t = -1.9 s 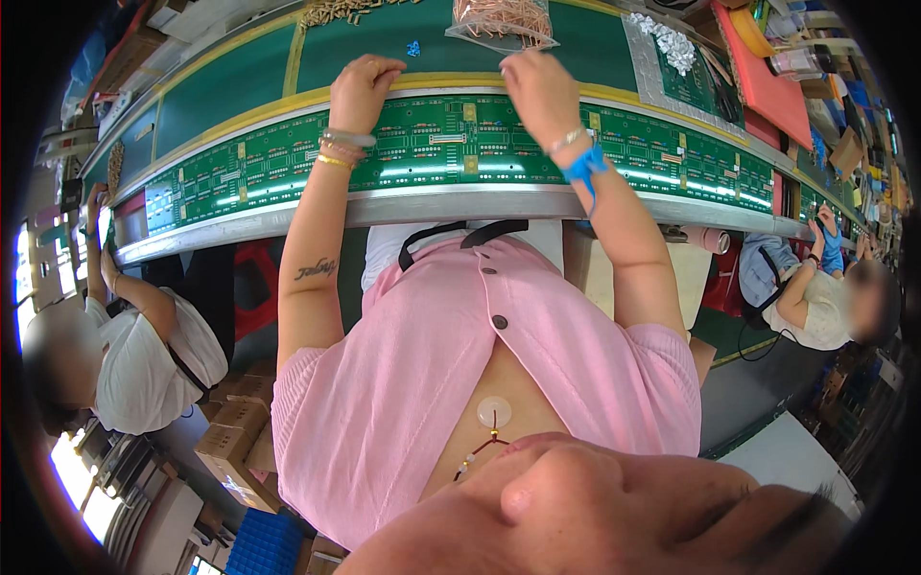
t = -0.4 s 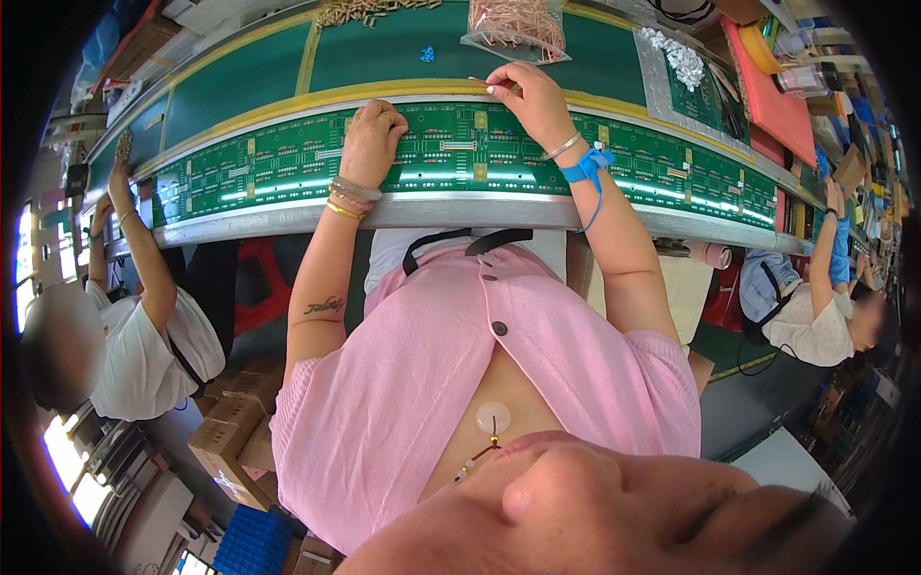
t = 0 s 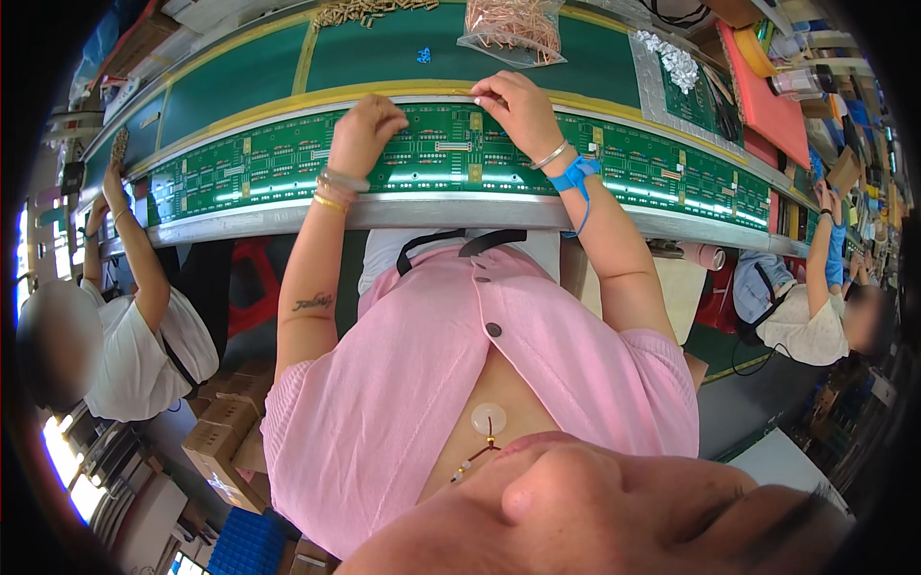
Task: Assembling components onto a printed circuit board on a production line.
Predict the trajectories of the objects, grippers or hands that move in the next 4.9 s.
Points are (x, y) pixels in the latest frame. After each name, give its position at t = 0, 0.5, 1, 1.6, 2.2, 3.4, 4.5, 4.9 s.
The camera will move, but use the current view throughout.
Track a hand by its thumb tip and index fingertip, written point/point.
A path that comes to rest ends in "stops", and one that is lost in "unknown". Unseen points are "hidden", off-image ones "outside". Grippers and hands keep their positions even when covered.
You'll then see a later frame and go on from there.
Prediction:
thin copper strip: (466, 93) (448, 147) stops
thin copper strip: hidden hidden hidden hidden (490, 60) (474, 96) (447, 144) (451, 143)
left hand: (404, 121)/(403, 117) (419, 63)/(413, 59) (411, 53)/(413, 46) (374, 126)/(371, 121) unknown
right hand: (481, 102)/(481, 95) (470, 154)/(466, 147) (490, 161)/(468, 144) (483, 40)/(495, 44) (504, 70)/(508, 69) (488, 106)/(487, 99) (471, 149)/(467, 145) (485, 158)/(465, 146)

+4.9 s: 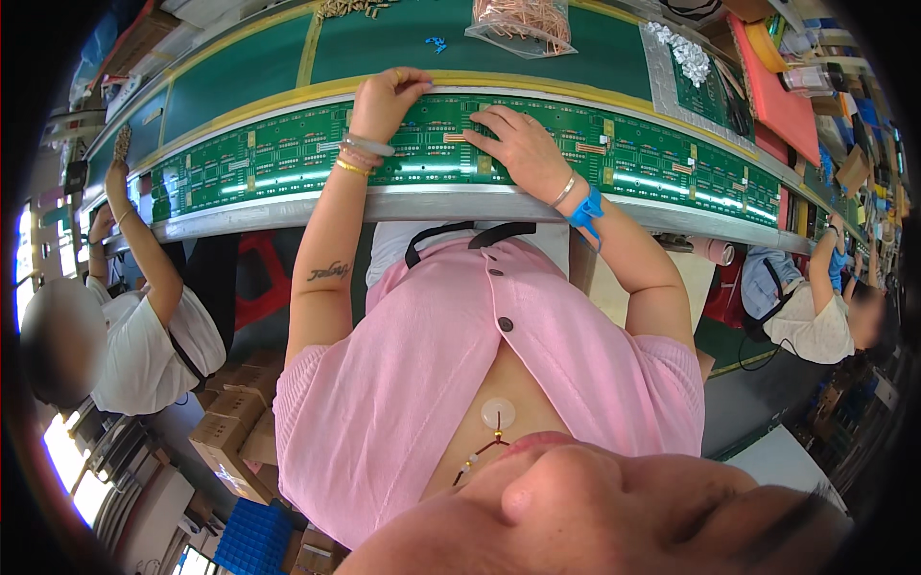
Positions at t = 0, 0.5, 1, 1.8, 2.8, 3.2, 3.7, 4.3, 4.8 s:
green circuit board panel: (484, 138) (484, 138) (484, 138) (484, 138) (484, 138) (484, 138) (484, 138) (484, 138) (556, 138)
small white connector: hidden hidden hidden hidden (653, 48) (582, 49) (489, 116) (604, 135) (693, 163)
left hand: (426, 86)/(427, 78) (441, 120)/(440, 116) (424, 75)/(419, 70) (387, 41)/(387, 37) (479, 130)/(474, 122) (485, 124)/(479, 119) (454, 152)/(446, 134) (426, 219)/(408, 165) (475, 238)/(469, 187)
right hand: (495, 148)/(475, 136) (510, 126)/(488, 113) (508, 128)/(492, 120) (665, 45)/(670, 47) (652, 48)/(659, 48) (584, 52)/(590, 46) (495, 117)/(494, 107) (469, 132)/(456, 119) (406, 181)/(416, 168)

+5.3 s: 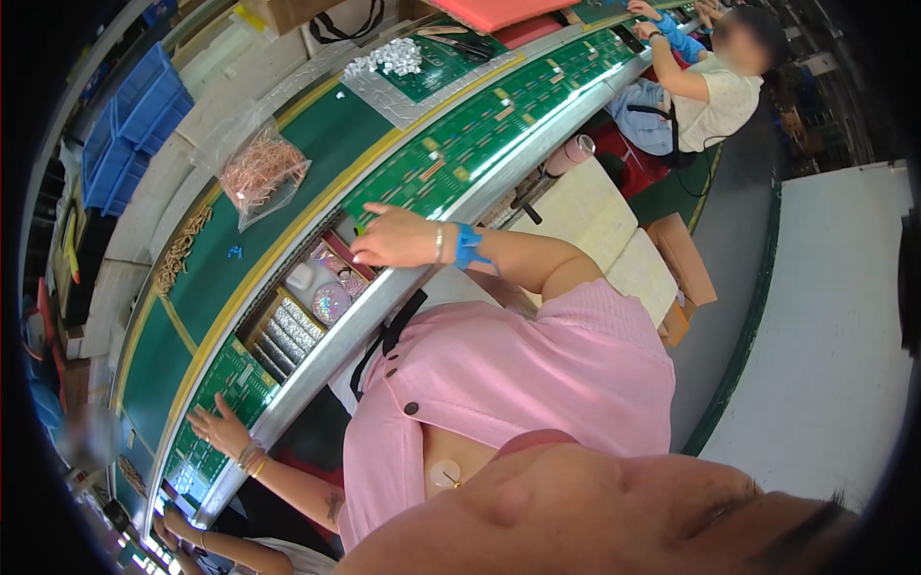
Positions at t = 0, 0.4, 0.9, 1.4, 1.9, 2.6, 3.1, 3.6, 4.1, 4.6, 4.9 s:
green circuit board panel: (440, 158) (469, 140) stops
green circuit board panel: (219, 413) (227, 403) (267, 345) stops
thin copper strip: hidden hidden hidden hidden (282, 203) (290, 226) (289, 226) (319, 269) (324, 277) stops
left hand: (219, 396)/(195, 403) (222, 413)/(206, 433) (265, 352)/(239, 356) (247, 247)/(242, 247) (269, 269)/(269, 262) (311, 267)/(307, 266) (310, 270)/(308, 269) (252, 245)/(248, 243) (243, 243)/(238, 242) (296, 292)/(298, 271) (305, 300)/(301, 276)
right hand: (359, 263)/(366, 258) (353, 205)/(352, 200) (278, 179)/(285, 171) (284, 177)/(287, 174) (302, 186)/(301, 183) (313, 213)/(312, 210) (313, 215)/(313, 212) (344, 252)/(337, 250) (355, 263)/(342, 266) (374, 253)/(342, 260) (305, 209)/(299, 204)

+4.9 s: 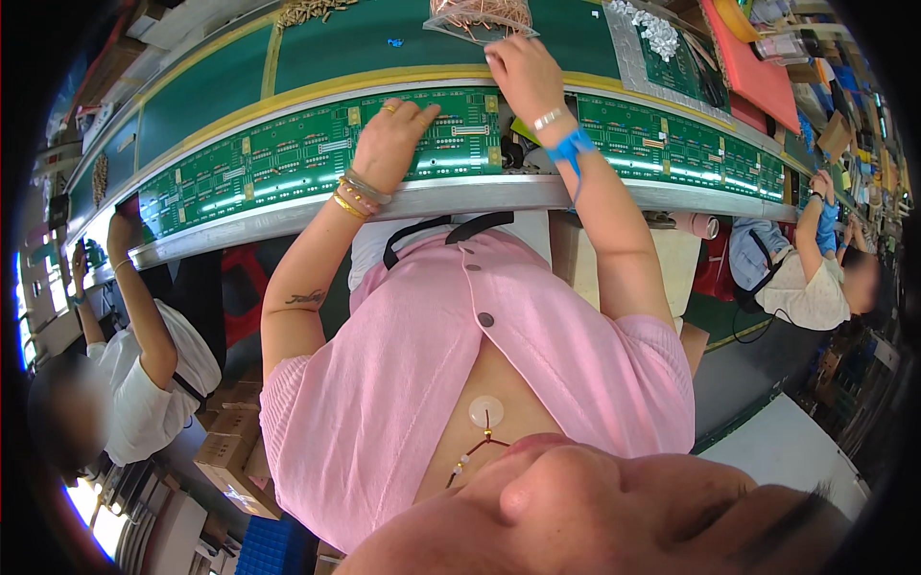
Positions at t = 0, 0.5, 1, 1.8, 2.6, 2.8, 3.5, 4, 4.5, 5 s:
thin copper strip: hidden hidden (463, 35) (468, 128) stops
thin copper strip: hidden hidden hidden hidden hidden hidden hidden (471, 32) (464, 49) (473, 91)
left hand: (420, 133)/(436, 111) (412, 114)/(410, 108) (416, 116)/(412, 112) (390, 45)/(385, 41) (380, 113)/(378, 109) (382, 119)/(381, 115) (381, 121)/(378, 119) (383, 120)/(381, 116) (382, 119)/(380, 115) (273, 170)/(262, 173)
right hand: (492, 65)/(491, 56) (480, 34)/(484, 30) (478, 45)/(478, 40) (489, 137)/(480, 128) (460, 25)/(463, 20) (463, 23)/(465, 20) (466, 32)/(468, 28) (481, 40)/(486, 39) (472, 52)/(455, 46) (479, 91)/(472, 94)

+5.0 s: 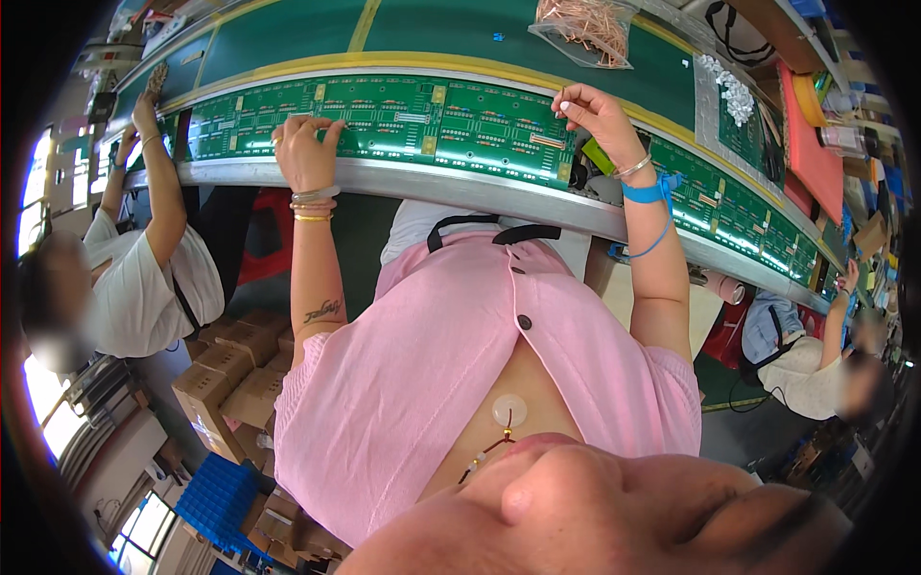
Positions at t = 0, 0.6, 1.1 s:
left hand: (340, 123)/(327, 122) (357, 130)/(355, 122) (355, 132)/(355, 126)

